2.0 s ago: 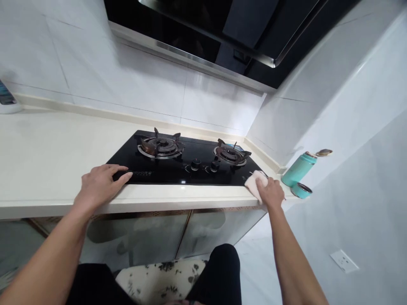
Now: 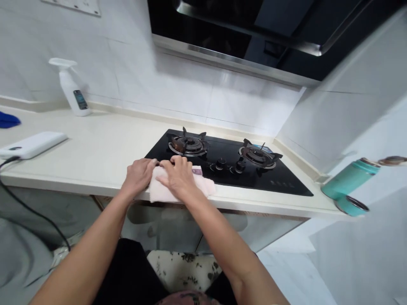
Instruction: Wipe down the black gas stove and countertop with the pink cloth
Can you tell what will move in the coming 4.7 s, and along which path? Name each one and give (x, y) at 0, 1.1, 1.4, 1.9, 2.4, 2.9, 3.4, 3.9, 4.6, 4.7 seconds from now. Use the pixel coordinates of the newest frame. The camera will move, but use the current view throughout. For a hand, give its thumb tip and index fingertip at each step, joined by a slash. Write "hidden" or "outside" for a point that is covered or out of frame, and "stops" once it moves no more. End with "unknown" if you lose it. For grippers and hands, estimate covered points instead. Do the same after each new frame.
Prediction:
pink cloth: (178, 184) (186, 187) (175, 192) (194, 186) (117, 178) (92, 181) (200, 198) (116, 193) (184, 201) (201, 202)
left hand: (156, 161)/(159, 166) (157, 162)/(160, 163) (169, 169)/(169, 158) (207, 187)/(197, 179) (134, 172)/(124, 169) (114, 169)/(105, 173) (216, 204)/(207, 196) (123, 204)/(121, 188) (199, 215)/(195, 197) (215, 215)/(212, 199)
right hand: (157, 176)/(161, 164) (170, 178)/(173, 173) (182, 166)/(176, 164) (217, 183)/(218, 180) (218, 185)/(218, 181) stops

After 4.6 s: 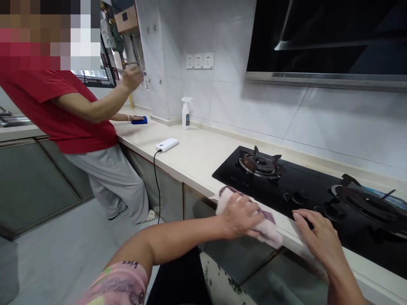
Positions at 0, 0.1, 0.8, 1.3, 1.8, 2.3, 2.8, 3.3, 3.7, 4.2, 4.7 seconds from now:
pink cloth: (248, 215) (267, 226) (286, 239) (266, 223) (236, 205) outside (334, 243) (352, 241) outside (290, 217) (244, 191)
left hand: (262, 237)/(260, 217) (284, 249)/(282, 228) (274, 247)/(286, 219) (242, 191)/(242, 183) (215, 169)/(212, 168) (217, 169)/(212, 170) (219, 168)/(213, 169) (216, 166)/(210, 167) (217, 166)/(210, 167) (221, 168)/(213, 167) (219, 169)/(214, 170)
right hand: (295, 215)/(291, 214) (296, 216)/(291, 214) (305, 216)/(298, 215) (248, 218)/(254, 198) (225, 210)/(225, 193) outside (315, 232)/(323, 225) (357, 250)/(365, 243) outside (274, 211)/(284, 212) (254, 171)/(250, 179)

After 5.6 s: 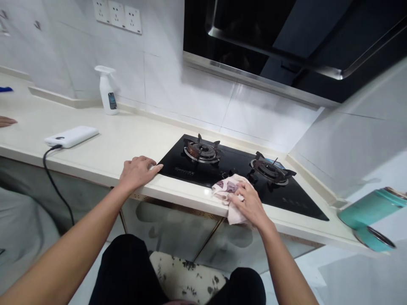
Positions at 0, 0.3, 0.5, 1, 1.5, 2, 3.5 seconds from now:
pink cloth: (234, 197) (240, 196) (239, 196) (205, 197) (198, 185) (173, 160) (169, 190)
left hand: (161, 166)/(156, 169) (161, 166)/(156, 168) (162, 166)/(156, 168) (162, 167)/(156, 168) (161, 165)/(159, 168) (155, 163)/(155, 157) (152, 158)/(156, 161)
right hand: (228, 194)/(232, 199) (234, 190)/(235, 192) (233, 183)/(233, 183) (202, 188)/(202, 193) (183, 182)/(187, 173) (163, 154)/(166, 150) (154, 204)/(157, 189)

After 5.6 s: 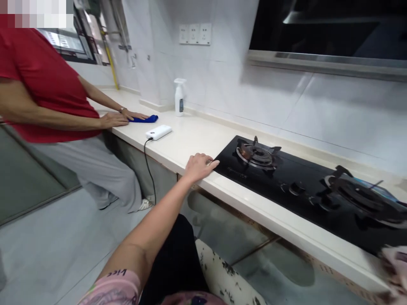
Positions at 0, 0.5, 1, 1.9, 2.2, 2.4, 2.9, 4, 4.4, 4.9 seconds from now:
pink cloth: hidden (256, 196) (238, 176) (239, 179) (236, 175) (236, 171) (234, 169) (234, 169) stops
left hand: (219, 161)/(213, 164) (216, 161)/(212, 165) (216, 160)/(212, 163) (247, 182)/(244, 169) (241, 176)/(240, 166) (239, 171)/(238, 163) (235, 168)/(235, 160) (237, 168)/(235, 160) (237, 167)/(235, 160) (241, 172)/(238, 161)

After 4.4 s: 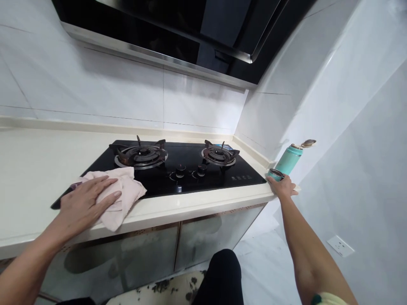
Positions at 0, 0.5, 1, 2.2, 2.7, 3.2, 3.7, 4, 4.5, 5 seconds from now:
pink cloth: (114, 194) (117, 194) (146, 204) hidden (209, 193) (120, 208) (207, 197) (157, 208) (126, 276) (140, 273)
left hand: (113, 190)/(114, 180) (120, 194)/(117, 180) (151, 200)/(156, 188) (86, 201)/(89, 194) (89, 200)/(91, 194) (85, 198)/(91, 197) (84, 199)/(90, 196) (86, 199)/(92, 196) (77, 199)/(89, 198) (144, 300)/(131, 255)
right hand: (268, 176)/(279, 175) (256, 171)/(259, 168) (130, 216)/(136, 188) unknown

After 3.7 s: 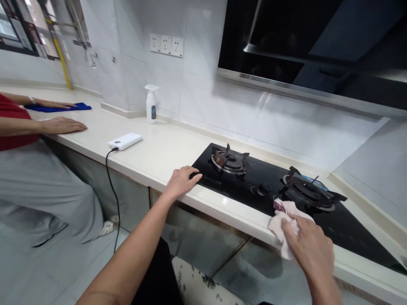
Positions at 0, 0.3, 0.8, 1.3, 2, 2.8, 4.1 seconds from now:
pink cloth: (289, 225) (241, 207) (218, 243) (221, 249) (187, 221) (163, 201) (216, 230)
left hand: (201, 174)/(200, 173) (201, 175)/(201, 174) (199, 173)/(200, 174) (224, 272)/(213, 230) unknown
right hand: (284, 219)/(286, 215) (233, 203)/(235, 199) (218, 231)/(217, 232) (235, 242)/(224, 234) (258, 227)/(256, 217) (255, 229)/(256, 217) (255, 230)/(256, 218)

